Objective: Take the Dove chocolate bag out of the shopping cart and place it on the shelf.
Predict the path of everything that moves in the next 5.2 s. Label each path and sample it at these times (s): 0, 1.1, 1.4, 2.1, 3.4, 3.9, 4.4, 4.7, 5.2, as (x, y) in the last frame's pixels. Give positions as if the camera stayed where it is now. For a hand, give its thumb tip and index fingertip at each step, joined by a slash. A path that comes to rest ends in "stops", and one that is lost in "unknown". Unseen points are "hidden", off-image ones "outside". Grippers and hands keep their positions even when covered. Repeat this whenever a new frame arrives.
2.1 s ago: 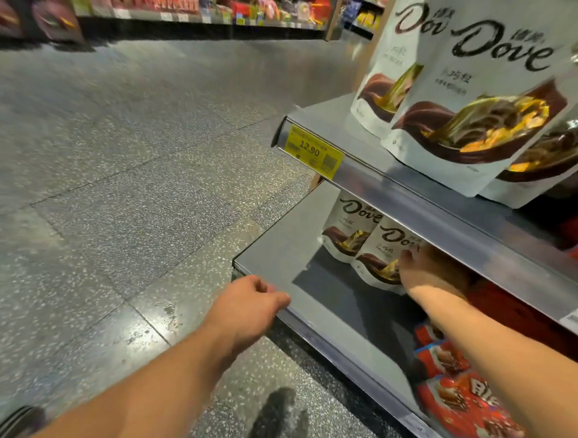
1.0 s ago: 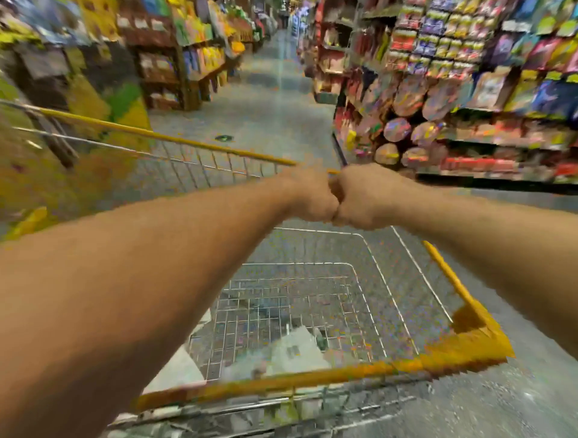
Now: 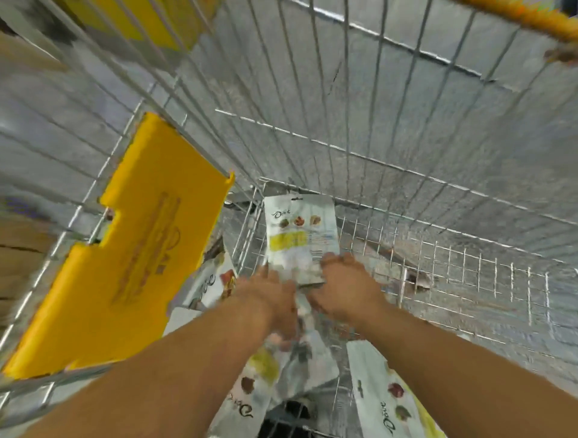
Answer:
white Dove chocolate bag: (301, 237) (287, 255) (320, 248) hidden hidden outside outside outside outside
white Dove chocolate bag: (305, 357) (299, 367) (316, 377) hidden hidden hidden hidden outside outside
white Dove chocolate bag: (253, 384) (248, 358) (265, 355) hidden hidden hidden outside outside outside
white Dove chocolate bag: (210, 284) hidden hidden hidden hidden hidden outside outside outside
left hand: (284, 335)/(287, 287) (256, 357)/(266, 280) (273, 350)/(282, 286) unknown
right hand: (306, 290)/(324, 264) (288, 306)/(292, 283) (314, 298)/(321, 277) unknown

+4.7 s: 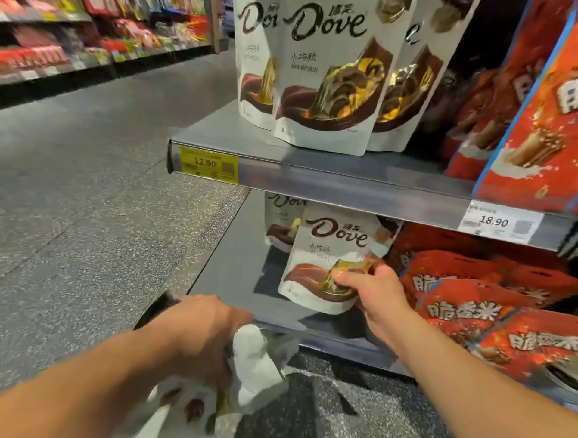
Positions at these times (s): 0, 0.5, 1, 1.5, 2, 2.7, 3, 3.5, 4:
white Dove chocolate bag: (334, 257) (265, 227) stops
white Dove chocolate bag: (282, 348) (250, 340) (276, 332) (308, 339) (353, 293) (338, 239) (334, 236) stops
white Dove chocolate bag: (230, 384) (207, 344) (212, 350) (218, 373) (241, 367) (237, 348) (247, 351) (247, 356) (277, 343)
white Dove chocolate bag: (155, 312) (129, 307) (136, 297) (116, 382) (147, 386) (142, 371) (153, 376) (138, 375) (176, 355)
left hand: (234, 373)/(242, 332) (198, 358)/(204, 323) (221, 351)/(225, 309) (222, 354)/(239, 302) (249, 357)/(254, 311) (237, 357)/(232, 313) (253, 353)/(249, 305) (245, 350)/(252, 304) (274, 347)/(313, 267)
right hand: (329, 282)/(342, 261) (273, 244)/(288, 235) (290, 328)/(265, 310) (314, 313)/(314, 303) (376, 262)/(379, 265) (300, 220)/(311, 226) (280, 284)/(276, 277) (303, 292)/(265, 322) (294, 335)/(285, 352)

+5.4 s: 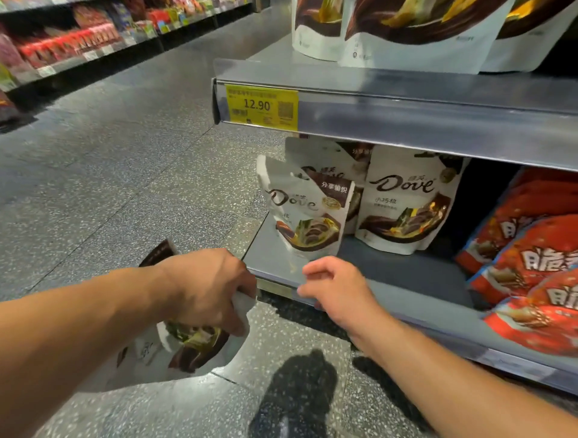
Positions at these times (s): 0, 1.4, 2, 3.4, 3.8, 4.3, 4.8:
white Dove chocolate bag: (172, 343) (398, 243) (402, 228) (415, 227) stops
left hand: (252, 332)/(243, 304) (383, 217)/(382, 213) (388, 184)/(396, 168) unknown
right hand: (298, 289)/(301, 272) (438, 277)/(429, 269) (431, 230)/(427, 222) unknown

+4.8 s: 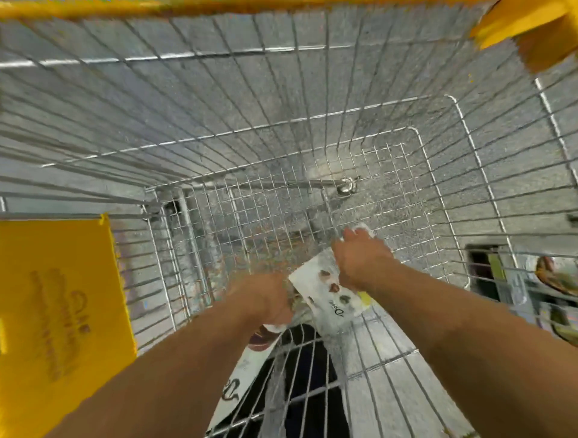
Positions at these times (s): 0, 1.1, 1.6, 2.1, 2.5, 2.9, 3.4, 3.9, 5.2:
white Dove chocolate bag: (334, 284) (352, 329) (360, 348) (474, 241) hidden outside outside outside outside
white Dove chocolate bag: (244, 370) (233, 372) (226, 374) (406, 345) hidden hidden outside outside outside
left hand: (285, 311)/(277, 279) (251, 353)/(260, 333) (239, 375)/(258, 343) (337, 277)/(327, 232) unknown
right hand: (339, 276)/(336, 240) (338, 325)/(352, 324) (354, 332)/(364, 315) (493, 266)/(507, 266) unknown

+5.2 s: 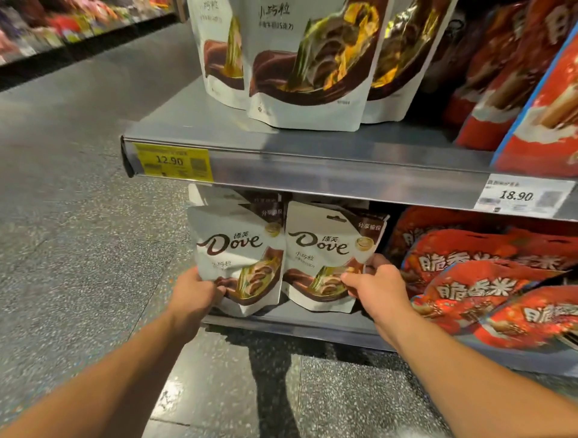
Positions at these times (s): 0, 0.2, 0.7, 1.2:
left hand: (215, 302)/(230, 277) (221, 284)/(229, 276) (223, 274)/(221, 276) (214, 275)/(212, 281)
right hand: (339, 276)/(348, 264) (346, 268)/(359, 257) (334, 269)/(348, 268) (331, 275)/(342, 278)

